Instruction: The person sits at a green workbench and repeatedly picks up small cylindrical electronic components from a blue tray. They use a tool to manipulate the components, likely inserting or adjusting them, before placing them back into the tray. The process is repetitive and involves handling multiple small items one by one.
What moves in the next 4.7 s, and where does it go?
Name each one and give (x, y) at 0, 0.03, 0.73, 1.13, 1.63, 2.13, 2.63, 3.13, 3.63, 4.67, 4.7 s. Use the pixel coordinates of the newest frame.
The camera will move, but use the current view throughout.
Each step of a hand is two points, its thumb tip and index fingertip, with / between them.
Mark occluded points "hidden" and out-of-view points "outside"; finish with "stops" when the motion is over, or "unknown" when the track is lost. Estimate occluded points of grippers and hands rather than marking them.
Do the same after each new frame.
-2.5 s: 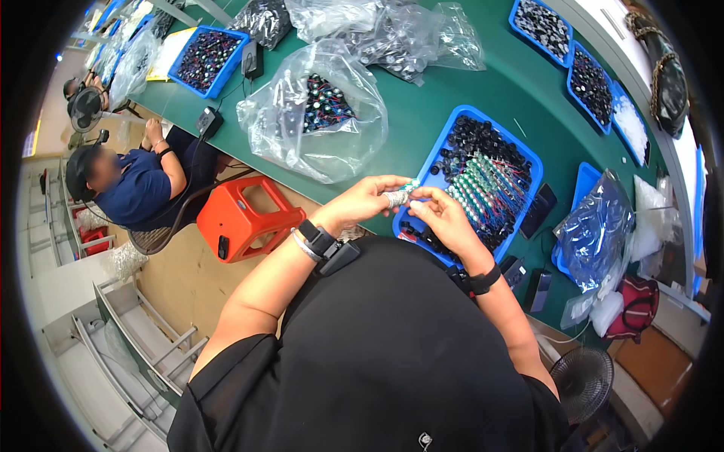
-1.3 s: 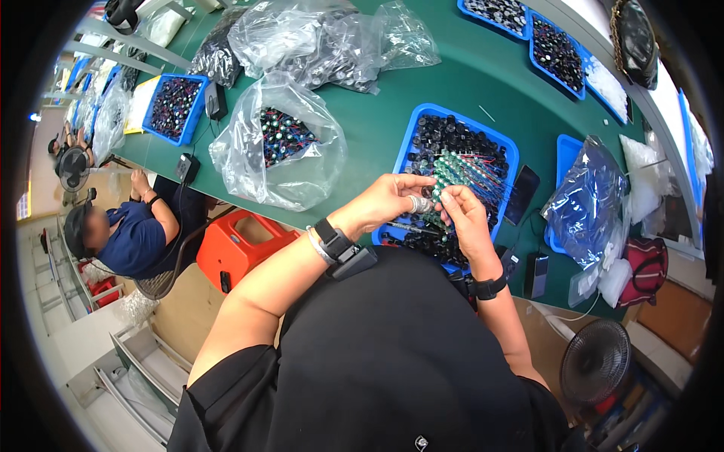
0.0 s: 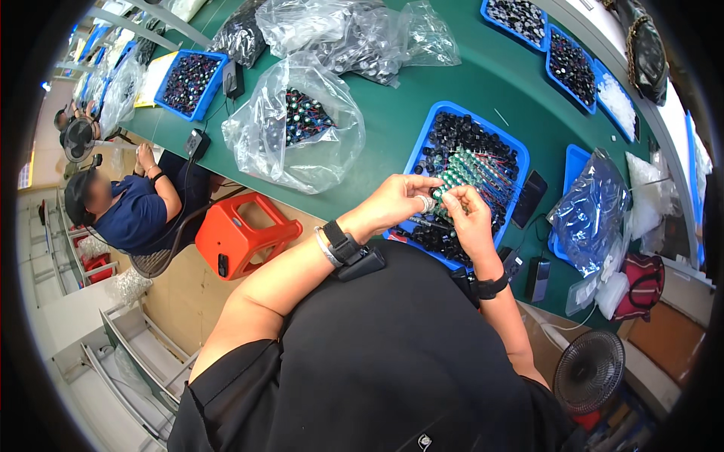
black marker pen: (421, 223) (421, 223) (421, 223) (421, 223) (421, 223) (421, 223) (421, 223) (421, 223) (414, 218) (378, 183) (377, 183)
small black cylindrical cap: (437, 193) (437, 193) (431, 196) (385, 163) (343, 153) (370, 167) (377, 165) (379, 170) (380, 185) stops
left hand: (431, 204)/(439, 185) (431, 204)/(439, 185) (429, 196)/(430, 190) (385, 160)/(386, 159) (344, 152)/(343, 150) (359, 155)/(368, 161) (381, 177)/(376, 144) (382, 179)/(377, 157) (380, 185)/(380, 186) (371, 194)/(375, 179) (372, 194)/(375, 180)
right hand: (445, 197)/(446, 199) (445, 197)/(446, 199) (436, 204)/(430, 199) (445, 198)/(441, 194) (452, 205)/(448, 200) (452, 208)/(448, 205) (448, 212)/(445, 208) (445, 215)/(441, 210) (425, 226)/(427, 219) (388, 185)/(391, 183) (388, 185)/(390, 183)

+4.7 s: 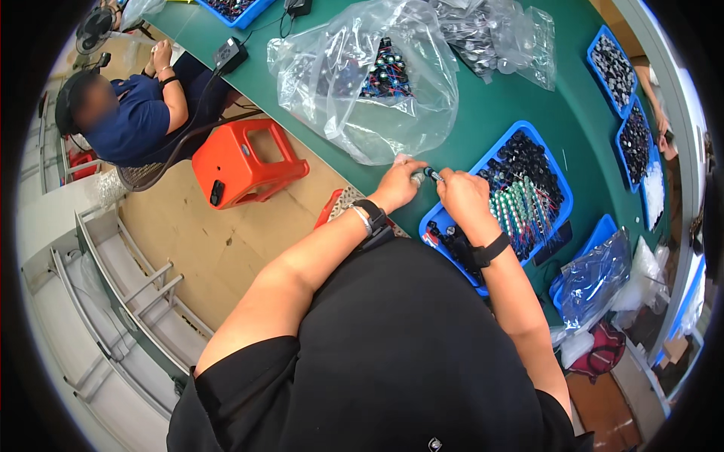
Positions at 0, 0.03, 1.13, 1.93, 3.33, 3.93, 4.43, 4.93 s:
black marker pen: (438, 179) (437, 178) (437, 177) (437, 176) (471, 198) (469, 212) (464, 216) (463, 218)
small black cylindrical cap: (429, 172) (428, 172) (431, 176) (430, 173) (430, 171) (444, 178) (446, 184) (449, 178)
left hand: (417, 179)/(425, 165) (417, 179)/(425, 165) (424, 180)/(434, 167) (422, 180)/(438, 161) (429, 176)/(431, 166) (433, 171)/(442, 174) (437, 179)/(444, 180) (453, 195)/(457, 149)
right hand: (444, 183)/(448, 182) (444, 182)/(447, 181) (447, 186)/(449, 181) (448, 187)/(452, 181) (468, 210)/(474, 203) (465, 221)/(473, 217) (462, 224)/(470, 219) (461, 226)/(468, 220)

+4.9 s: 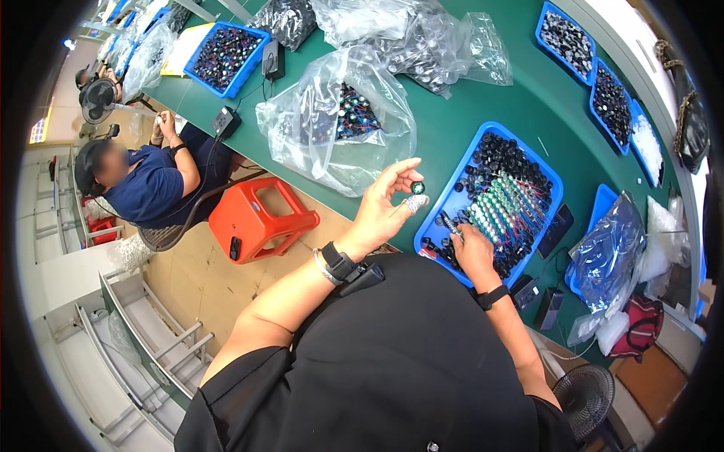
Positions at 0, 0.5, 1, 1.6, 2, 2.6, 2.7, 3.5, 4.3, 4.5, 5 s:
strip of green wired circuit boards: hidden hidden hidden (472, 234) (475, 230) (481, 222) (487, 211) (483, 217) (473, 220) (479, 217) (484, 229)
small black cylindrical cap: (417, 188) (421, 190) (419, 188) (461, 186) hidden hidden hidden hidden hidden hidden hidden
small black cylindrical cap: hidden hidden hidden hidden hidden (466, 197) (478, 210) (478, 214) (471, 214) (441, 172) (330, 123)
left hand: (425, 202)/(418, 161) (428, 205)/(421, 167) (427, 202)/(420, 168) (446, 189)/(456, 174) (451, 193)/(453, 190) (465, 199)/(461, 196) (476, 208)/(474, 207) (474, 226)/(481, 204) (467, 212)/(470, 202) (436, 172)/(437, 165) (330, 123)/(322, 117)
right hand: (455, 236)/(462, 229) (462, 231)/(468, 228) (457, 233)/(465, 229) (468, 235)/(470, 227) (475, 235)/(476, 227) (486, 221)/(479, 215) (491, 216)/(483, 208) (487, 220)/(485, 216) (474, 224)/(471, 219) (483, 222)/(480, 215) (485, 233)/(482, 226)

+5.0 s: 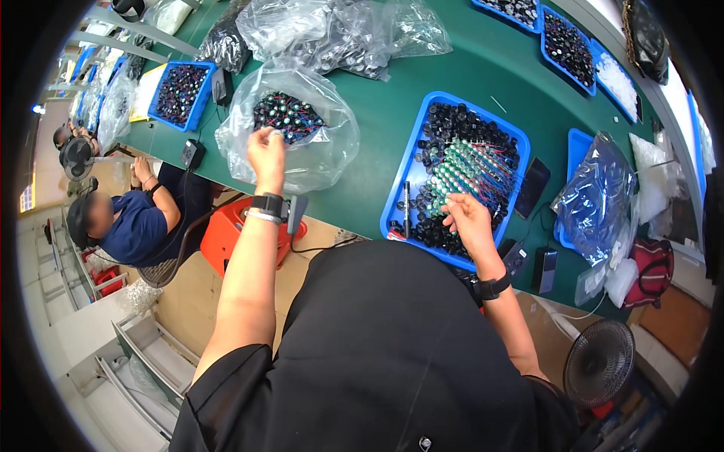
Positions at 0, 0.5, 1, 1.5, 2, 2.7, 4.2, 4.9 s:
strip of green wired circuit boards: (448, 200) (446, 204) (454, 195) (442, 191) (437, 198) (433, 193) (435, 195) (453, 198)
small black cylindrical cap: hidden hidden (434, 183) (433, 189) (431, 197) (426, 191) (427, 192) (308, 128)
left hand: (277, 133)/(270, 130) (413, 165)/(417, 154) (430, 184)/(432, 171) (428, 200)/(437, 180) (429, 205)/(433, 189) (422, 202)/(431, 182) (427, 193)/(428, 185) (306, 128)/(305, 121)
right hand: (450, 204)/(447, 198) (450, 209)/(446, 203) (460, 199)/(454, 191) (447, 193)/(443, 188) (438, 198)/(439, 196) (435, 195)/(435, 195) (438, 197)/(433, 193) (459, 199)/(455, 195)

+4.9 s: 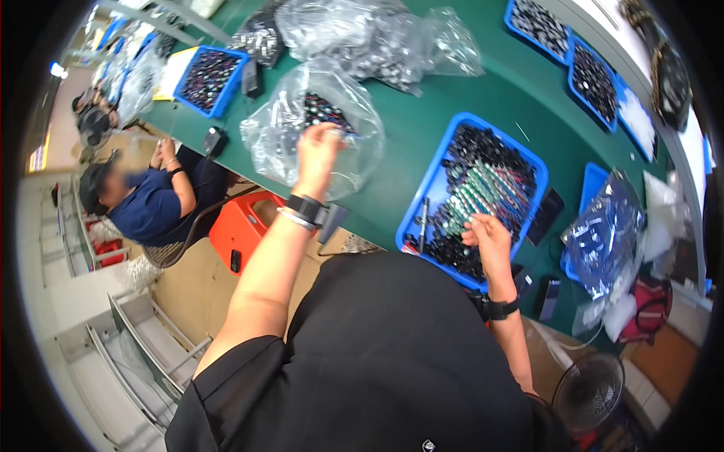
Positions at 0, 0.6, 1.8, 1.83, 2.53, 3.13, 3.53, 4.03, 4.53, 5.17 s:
strip of green wired circuit boards: (471, 219) (463, 232) (457, 218) (457, 218) (447, 220) (470, 227) (465, 234) (464, 229) (458, 222) (454, 222)
small black cylindrical cap: hidden hidden (451, 215) (451, 215) (446, 211) (298, 123) hidden hidden hidden hidden
left hand: (337, 132)/(337, 125) (426, 217)/(432, 208) (445, 224)/(453, 208) (444, 225)/(452, 209) (440, 204)/(442, 193) (303, 121)/(289, 113) (429, 228)/(434, 223) (444, 224)/(450, 214) (449, 230)/(453, 213) (444, 225)/(449, 213)
right hand: (476, 221)/(472, 217) (466, 236)/(463, 230) (461, 219)/(458, 216) (461, 219)/(458, 216) (450, 222)/(446, 220) (475, 228)/(471, 223) (469, 236)/(466, 232) (469, 235)/(465, 229) (462, 223)/(459, 220) (458, 219)/(457, 219)

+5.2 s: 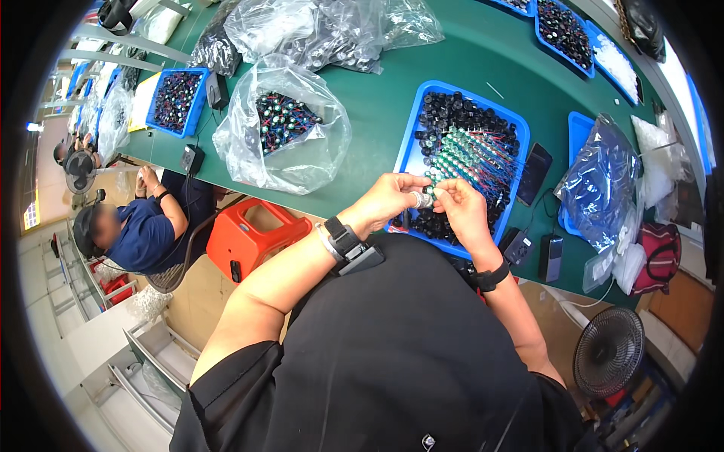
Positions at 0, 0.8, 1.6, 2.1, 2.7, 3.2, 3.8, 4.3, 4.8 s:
strip of green wired circuit boards: (434, 193) (432, 177) (457, 206) (457, 208) (456, 204) (455, 203) (444, 193) stops
small black cylindrical cap: (429, 191) (415, 164) hidden hidden hidden hidden hidden hidden hidden
left hand: (424, 199)/(429, 185) (403, 162)/(405, 156) (295, 129)/(287, 114) (420, 211)/(427, 205) (418, 210)/(427, 204) (427, 189)/(434, 183) (437, 197)/(446, 182) (437, 203)/(447, 187) (436, 206)/(445, 188)
right hand: (438, 190)/(437, 190) (442, 174)/(437, 174) (460, 210)/(457, 203) (459, 211)/(457, 204) (458, 208)/(456, 201) (460, 205)/(456, 198) (449, 196)/(446, 189) (450, 198)/(446, 193) (447, 198)/(452, 188)

